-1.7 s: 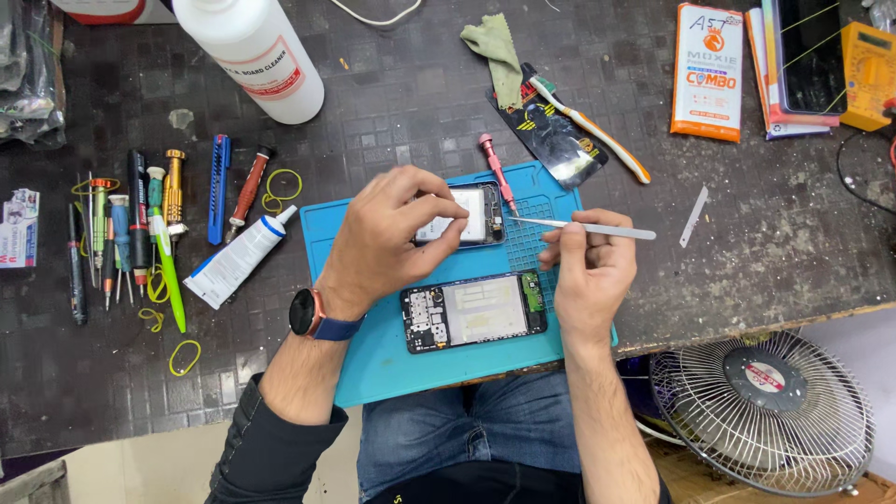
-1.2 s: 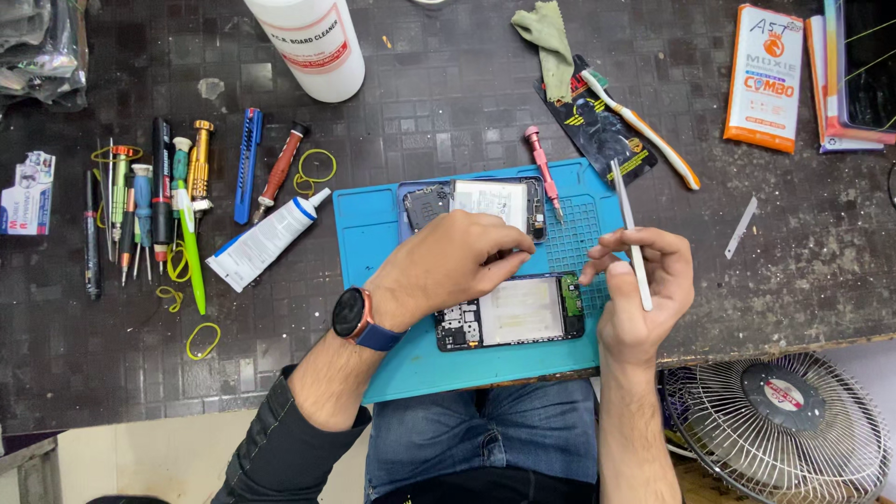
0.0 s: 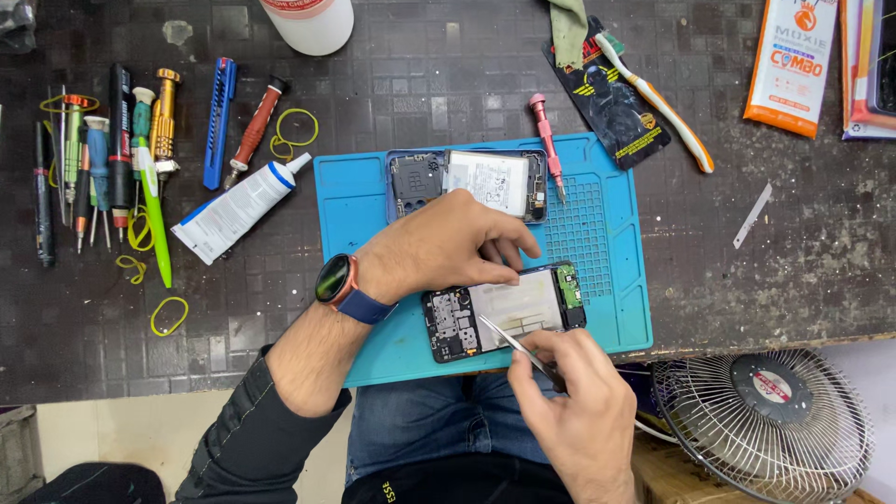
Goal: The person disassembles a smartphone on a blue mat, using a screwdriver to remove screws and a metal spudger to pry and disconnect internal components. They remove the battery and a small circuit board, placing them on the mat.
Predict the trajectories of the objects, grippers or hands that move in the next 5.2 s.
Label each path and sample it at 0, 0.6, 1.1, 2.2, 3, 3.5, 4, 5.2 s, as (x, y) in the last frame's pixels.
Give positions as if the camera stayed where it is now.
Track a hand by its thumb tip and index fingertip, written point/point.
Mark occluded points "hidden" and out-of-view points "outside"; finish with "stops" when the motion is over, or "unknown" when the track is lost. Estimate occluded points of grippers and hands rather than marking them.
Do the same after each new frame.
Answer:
metal tweezers: (526, 354) (513, 345) (503, 341) (506, 340) (497, 340) (536, 340) (582, 296) (596, 308)
tiny black phone component: hidden (468, 298) (468, 298) (468, 298) (466, 297) (497, 299) hidden hidden
left hand: (512, 281)/(532, 253) (518, 281)/(536, 253) (510, 279)/(526, 265) (515, 279)/(523, 265) (516, 278)/(523, 261) (542, 272)/(536, 264) (546, 265)/(559, 248) (509, 194)/(536, 169)
right hand: (517, 355)/(532, 343) (501, 341)/(515, 331) (498, 346)/(509, 331) (502, 342)/(507, 325) (490, 346)/(498, 326) (537, 343)/(541, 328) (568, 281)/(574, 268) (581, 290)/(594, 288)

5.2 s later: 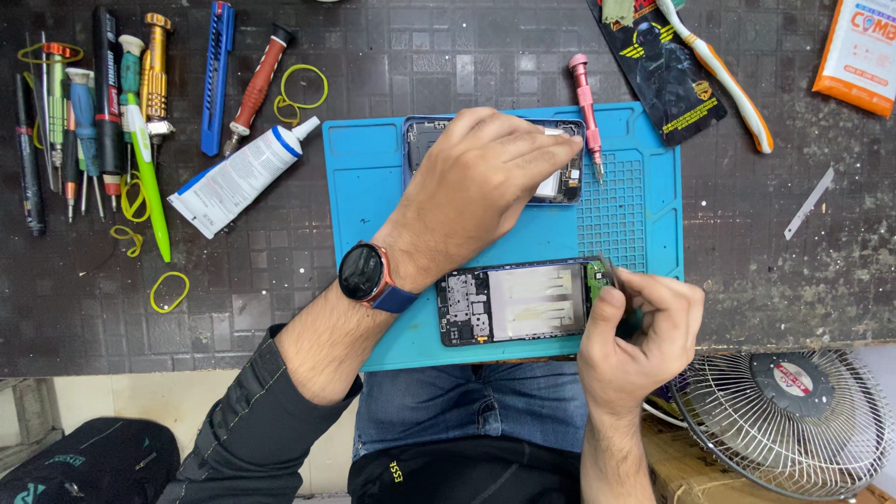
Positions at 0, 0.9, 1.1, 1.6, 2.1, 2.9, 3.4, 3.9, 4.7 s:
metal tweezers: (626, 301) (698, 304) (763, 255) (762, 268) (749, 298) (534, 297) (534, 294) (535, 290) (538, 309)
left hand: (539, 170)/(574, 142) (552, 185)/(572, 157) (553, 184)/(571, 159) stops
right hand: (610, 280)/(625, 278) (723, 307)/(736, 316) (727, 302)/(736, 315) (733, 300)/(724, 285) (689, 291)/(707, 287) (504, 326)/(519, 299) (504, 325)/(519, 300) (506, 320)/(520, 298) (505, 330)/(510, 313)

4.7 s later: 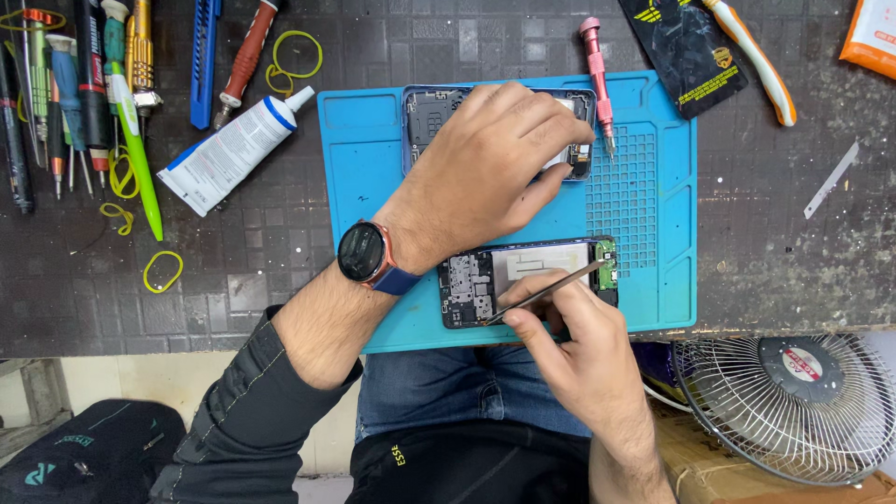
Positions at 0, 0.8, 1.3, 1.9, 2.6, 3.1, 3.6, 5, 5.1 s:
metal tweezers: (546, 291) (555, 318) (553, 313) (601, 327) (575, 368) (565, 360) stops
left hand: (563, 166)/(583, 135) (561, 167)/(583, 134) (560, 168)/(580, 137) (562, 173)/(582, 142) (562, 176)/(580, 151) (560, 175)/(578, 151) (559, 175)/(577, 150) (572, 281)/(548, 244) (569, 278)/(549, 244)
right hand: (510, 313)/(516, 295) (514, 324)/(519, 314) (514, 323)/(520, 314) (544, 331)/(553, 312) (527, 352)/(552, 342) (522, 350)/(545, 337) (521, 345)/(543, 329) (515, 344)/(527, 334) (516, 343)/(526, 334)

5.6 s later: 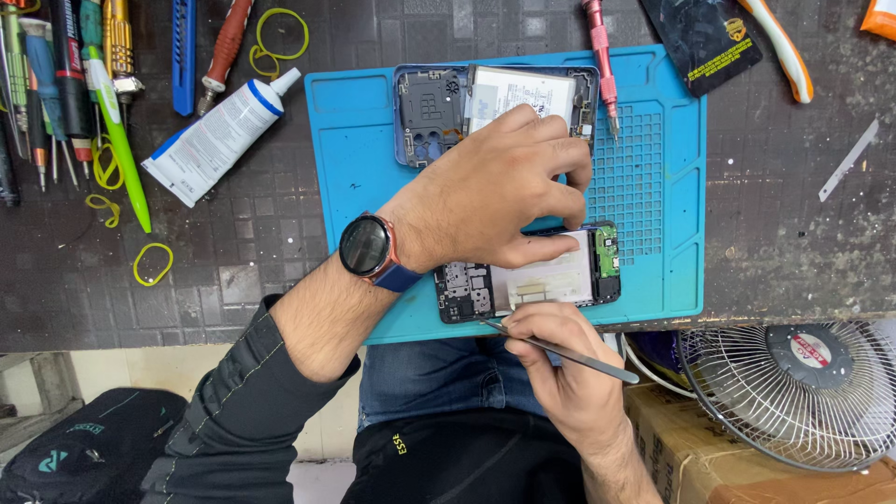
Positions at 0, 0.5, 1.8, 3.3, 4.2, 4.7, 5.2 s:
metal tweezers: (560, 351) (559, 360) (568, 363) (561, 373) (548, 360) (554, 325) (556, 326)

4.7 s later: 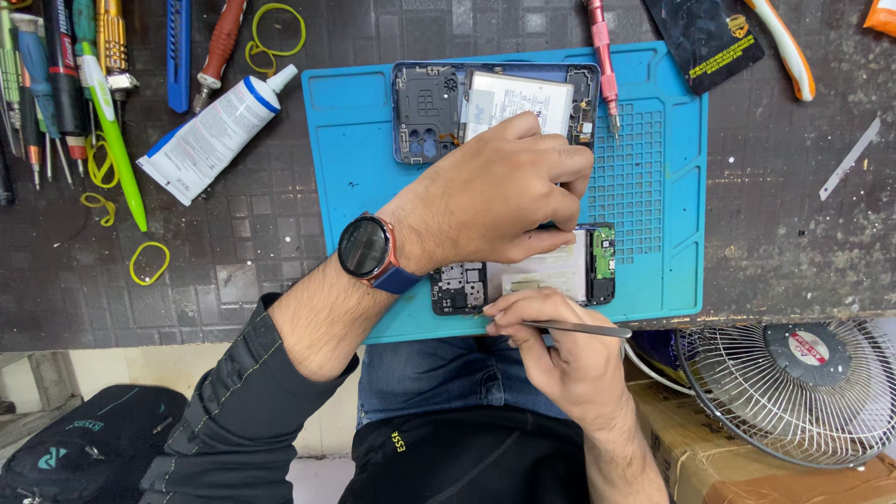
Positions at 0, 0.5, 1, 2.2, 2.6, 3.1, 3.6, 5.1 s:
metal tweezers: (554, 325) (557, 325) (559, 331) (783, 32) (746, 57) (726, 58) (755, 33) (563, 201)
white phone battery: (519, 108) (519, 108) (519, 108) (533, 123) (528, 115) (528, 105) (525, 105) (526, 95)
small orange flex cable: (477, 315) (478, 321) (476, 338) (596, 106) (597, 107) (592, 91) stops
left hand: (566, 242)/(550, 226) (565, 242)/(551, 227) (565, 245)/(553, 226) (553, 108)/(537, 112) (551, 90)/(535, 92) (557, 90)/(536, 91) (559, 90)/(538, 89) (539, 52)/(532, 34)
right hand: (503, 321)/(507, 315) (507, 324)/(509, 320) (509, 333)/(512, 331) (679, 63)/(700, 64) (658, 83)/(673, 72) (647, 77)/(666, 68) (664, 63)/(684, 32) (520, 238)/(521, 205)

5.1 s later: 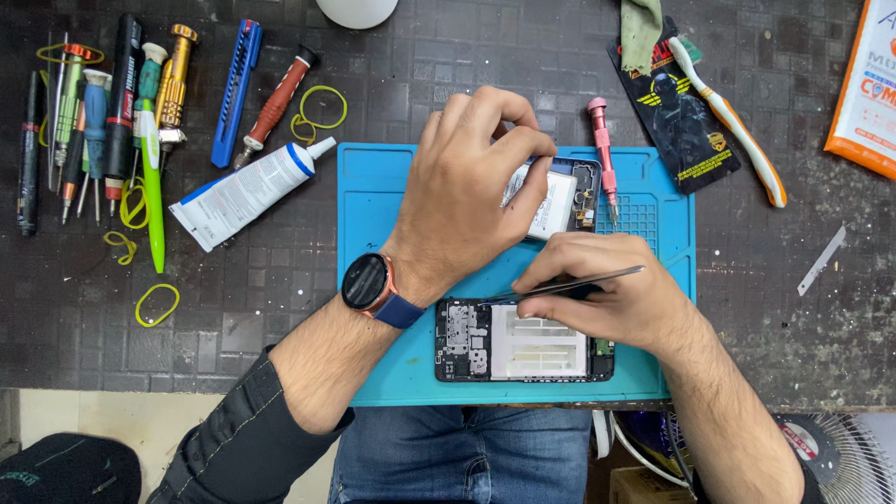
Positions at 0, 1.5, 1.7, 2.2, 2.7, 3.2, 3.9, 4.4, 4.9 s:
metal tweezers: (563, 286) (587, 278) (575, 285) (579, 279) (631, 261) (668, 256) (608, 263) (594, 253) (649, 249)
small green circuit board: (603, 346) (603, 346) (603, 346) (603, 346) (603, 346) (603, 346) (603, 346) (603, 346) (612, 324)
thin blue antenna cable: (498, 298) (509, 297) (504, 300) (517, 303) (549, 307) (573, 312) (550, 297) (546, 332) (616, 342)
left hand: (547, 167)/(542, 154) (550, 177)/(548, 168) (549, 176)/(548, 167) (549, 178)/(548, 170) (554, 187)/(556, 176) (555, 196)/(560, 182) (555, 198)/(559, 185) (554, 200)/(561, 187) (558, 205)/(562, 192)
right hand: (524, 315)/(526, 286) (547, 309)/(552, 281) (536, 317)/(537, 289) (537, 307)/(543, 296) (582, 300)/(587, 286) (624, 303)/(626, 288) (572, 302)/(570, 278) (572, 293)/(565, 284) (641, 297)/(629, 294)

